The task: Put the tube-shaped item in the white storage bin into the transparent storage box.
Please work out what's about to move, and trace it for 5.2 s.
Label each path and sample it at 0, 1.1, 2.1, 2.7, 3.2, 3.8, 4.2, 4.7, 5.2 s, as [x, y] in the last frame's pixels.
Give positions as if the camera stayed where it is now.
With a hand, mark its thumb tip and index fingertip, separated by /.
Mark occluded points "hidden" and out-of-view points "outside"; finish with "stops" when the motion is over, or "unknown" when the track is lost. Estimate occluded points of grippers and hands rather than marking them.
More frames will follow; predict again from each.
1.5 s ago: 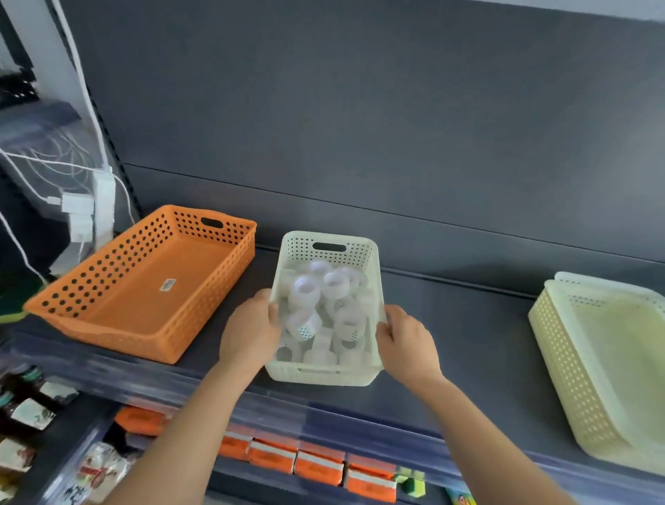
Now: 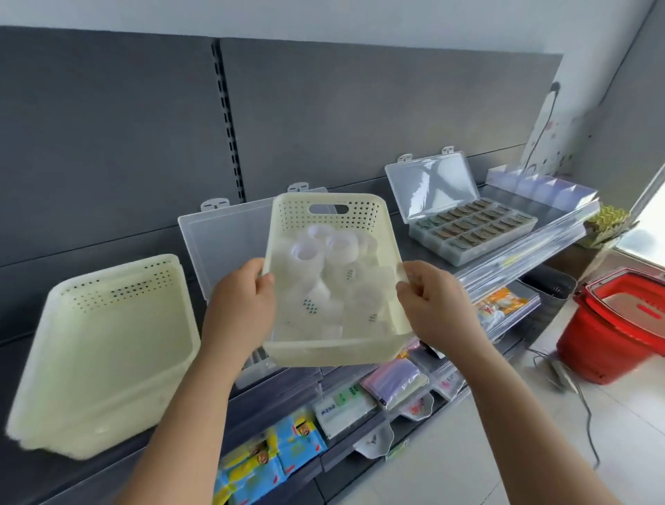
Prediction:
cream perforated plastic basket: [332, 281] [523, 191] [536, 178] [535, 190] [529, 182] stops
translucent tape roll: [306, 258] [306, 258] [306, 258] [306, 258] [499, 188] [507, 168] [510, 160] [504, 170] [501, 178]
translucent tape roll: [341, 249] [341, 249] [341, 249] [341, 249] [515, 176] [513, 164] [517, 159] [507, 171] [514, 173]
left hand: [263, 270]/[275, 273] [481, 184]/[482, 191] [508, 176]/[509, 180] [510, 193]/[507, 196] [508, 186]/[502, 181] [512, 167]/[509, 164] [513, 156]/[511, 158] [501, 169]/[507, 168] [499, 170]/[501, 176]
right hand: [404, 283]/[390, 283] [563, 196]/[559, 200] [560, 175]/[550, 175] [549, 186]/[550, 188] [520, 177]/[511, 173] [517, 165]/[511, 165] [521, 158]/[515, 158] [511, 168]/[508, 172] [514, 168]/[521, 170]

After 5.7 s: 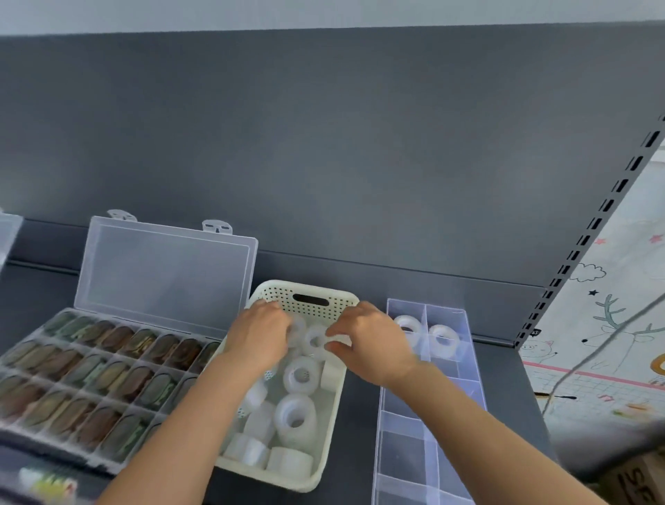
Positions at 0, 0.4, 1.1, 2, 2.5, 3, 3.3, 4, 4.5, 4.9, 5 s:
translucent tape roll: [295, 330] [294, 332] [411, 311] [408, 319] stops
translucent tape roll: [318, 340] [310, 337] [438, 313] [443, 325] [446, 331] stops
translucent tape roll: hidden hidden hidden hidden [267, 361] [272, 363] [314, 318] [410, 357] [406, 368] stops
translucent tape roll: hidden hidden hidden hidden [299, 375] [303, 363] [345, 316] [448, 362] [443, 378] stops
left hand: [283, 323]/[291, 323] [286, 326]/[291, 323] [396, 301]/[403, 304] [379, 304]/[385, 306] [264, 357]/[256, 370] [269, 355]/[251, 366] [303, 316]/[295, 332] [392, 347]/[388, 351] [394, 346]/[388, 360] [276, 346]/[277, 350] [264, 359]/[271, 363]
right hand: [325, 337]/[324, 327] [313, 336]/[313, 333] [446, 310]/[442, 309] [428, 317]/[426, 322] [298, 376]/[295, 363] [301, 357]/[296, 347] [345, 327]/[345, 320] [459, 357]/[452, 359] [443, 350]/[450, 361] [333, 355]/[331, 338] [317, 356]/[316, 338]

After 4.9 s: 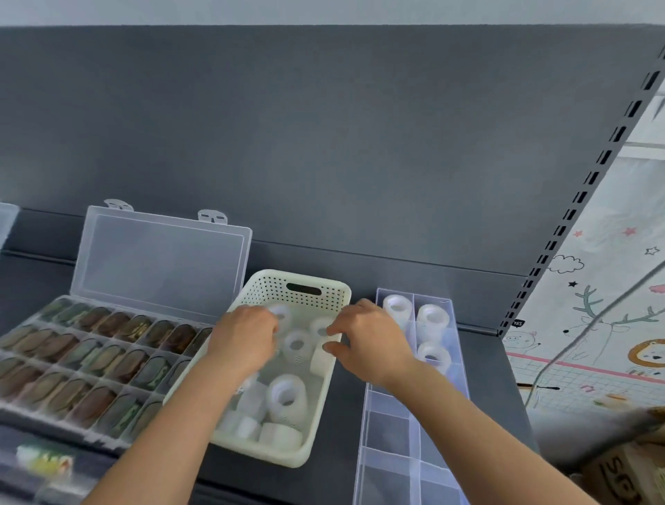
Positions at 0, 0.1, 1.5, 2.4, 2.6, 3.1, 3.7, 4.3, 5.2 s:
translucent tape roll: hidden [270, 349] [398, 339] stops
translucent tape roll: [324, 358] [321, 361] [432, 346] [436, 351] stops
translucent tape roll: hidden hidden hidden hidden [240, 376] [280, 332] [396, 377] [391, 394] [386, 394]
translucent tape roll: [287, 397] [287, 397] [287, 397] [287, 397] [284, 394] [311, 344] [439, 385] [432, 404] [433, 408]
left hand: [269, 331]/[269, 336] [257, 343]/[263, 348] [394, 333]/[397, 334] [261, 362]/[269, 351] [233, 379]/[248, 356] [270, 336]/[276, 323] [388, 372]/[394, 373] [383, 370]/[399, 380] [215, 396]/[235, 383]
right hand: [323, 338]/[321, 323] [308, 339]/[308, 324] [437, 341]/[434, 339] [302, 394]/[295, 368] [283, 403]/[276, 386] [313, 351]/[315, 345] [433, 371]/[433, 368] [428, 375]/[437, 382] [299, 397]/[294, 393]

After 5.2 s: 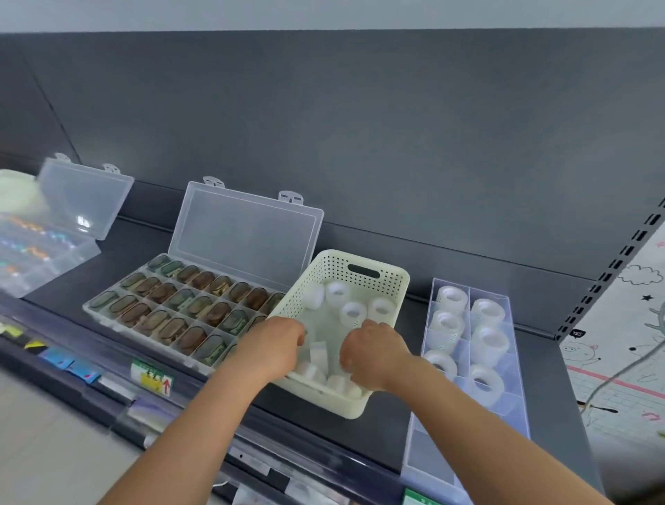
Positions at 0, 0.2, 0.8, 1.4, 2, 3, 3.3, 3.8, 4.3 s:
translucent tape roll: hidden hidden [375, 295] [449, 355] stops
translucent tape roll: hidden hidden [415, 309] [488, 372] hidden [493, 374] stops
translucent tape roll: [306, 372] [306, 372] [306, 372] [306, 372] hidden [316, 361] [384, 333] [452, 395] [438, 411]
translucent tape roll: [319, 356] [319, 356] [319, 356] [319, 356] [319, 356] [339, 330] [408, 320] [496, 411] [489, 432]
left hand: [286, 347]/[302, 341] [284, 344]/[298, 347] [362, 290]/[375, 276] [444, 350]/[455, 354] [429, 336]/[431, 342] [319, 359]/[316, 352] [388, 332]/[380, 330] [458, 393]/[453, 389] [446, 398]/[442, 406]
right hand: [358, 359]/[352, 357] [348, 352]/[350, 348] [421, 309]/[418, 301] [488, 359]/[488, 358] [461, 344]/[456, 350] [340, 343]/[342, 330] [416, 330]/[412, 318] [500, 416]/[494, 405] [488, 417]/[483, 415]

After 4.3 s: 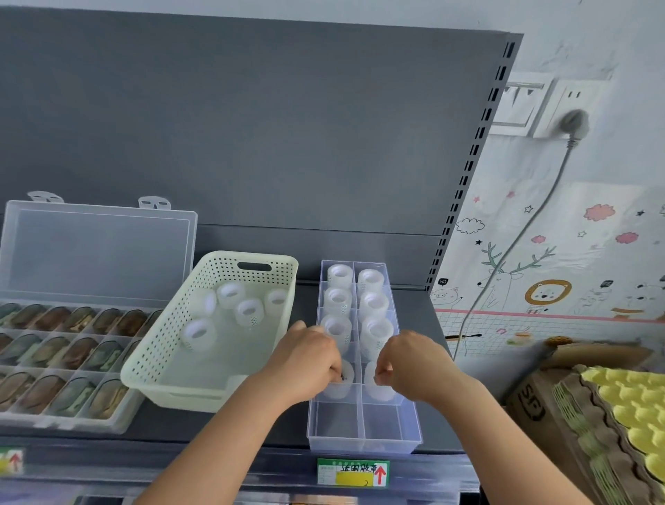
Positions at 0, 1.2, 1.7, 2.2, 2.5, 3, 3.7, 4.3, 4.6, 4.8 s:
translucent tape roll: [199, 334] [210, 338] [262, 313] [341, 352] [347, 364] [344, 369] [335, 369] stops
translucent tape roll: [237, 384] [239, 380] [283, 332] [373, 348] [382, 367] stops
translucent tape roll: [203, 303] [203, 303] [203, 303] [203, 303] [203, 303] [203, 303] hidden hidden [228, 292] [252, 305]
translucent tape roll: [248, 312] [248, 312] [248, 312] [248, 312] [248, 312] [248, 312] [248, 312] [247, 313] [255, 292] [282, 305]
left hand: [342, 365]/[341, 374] [189, 338]/[199, 339] [254, 311]/[261, 304] [336, 347]/[339, 355] [339, 356]/[336, 367] [339, 357]/[339, 368] [198, 316]/[212, 313] [203, 300]/[218, 294] [221, 290]/[222, 285] [247, 303]/[246, 298]
right hand: [377, 370]/[375, 369] [227, 378]/[234, 367] [289, 341]/[287, 330] [376, 355]/[374, 346] [379, 365]/[375, 357] [376, 357]/[374, 362] [246, 326]/[247, 309] [253, 305]/[248, 302] [258, 294]/[257, 287] [288, 311]/[287, 302]

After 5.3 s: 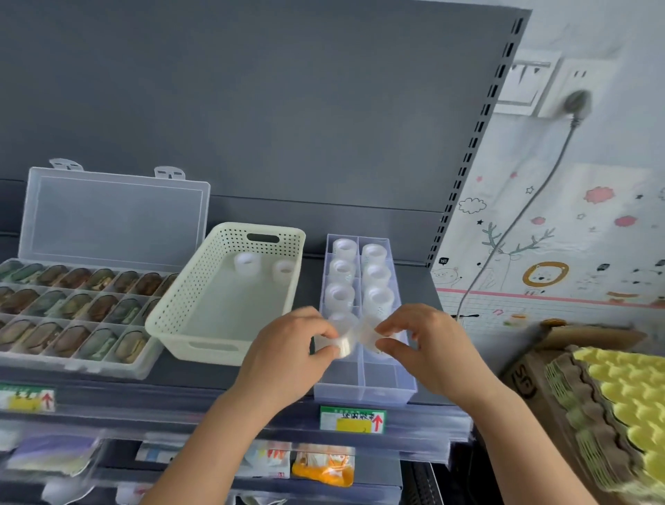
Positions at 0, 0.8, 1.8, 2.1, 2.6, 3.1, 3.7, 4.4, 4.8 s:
translucent tape roll: [335, 344] [342, 376] [338, 380] [338, 380] [338, 380] [338, 380] [338, 380] [338, 380] hidden
translucent tape roll: [374, 334] [378, 382] hidden hidden [378, 382] [378, 382] [378, 382] hidden hidden
translucent tape roll: [246, 263] [246, 263] [247, 260] [254, 258] [269, 255] [345, 342] [342, 368] [333, 369] hidden
translucent tape roll: [284, 272] [284, 272] [277, 266] [283, 263] [296, 257] [379, 339] [382, 370] [387, 370] [389, 369]
left hand: [337, 339]/[340, 334] [335, 359]/[332, 376] [227, 272]/[247, 258] [229, 267]/[242, 266] [268, 252]/[264, 254] [345, 336]/[342, 332] [339, 358]/[346, 357] [291, 325]/[297, 322] [187, 303]/[169, 280]
right hand: [375, 339]/[371, 330] [374, 373]/[377, 375] [272, 277]/[282, 267] [285, 265]/[284, 265] [295, 257]/[296, 250] [381, 344]/[379, 334] [384, 365]/[379, 359] [335, 335]/[333, 334] [266, 312]/[289, 309]

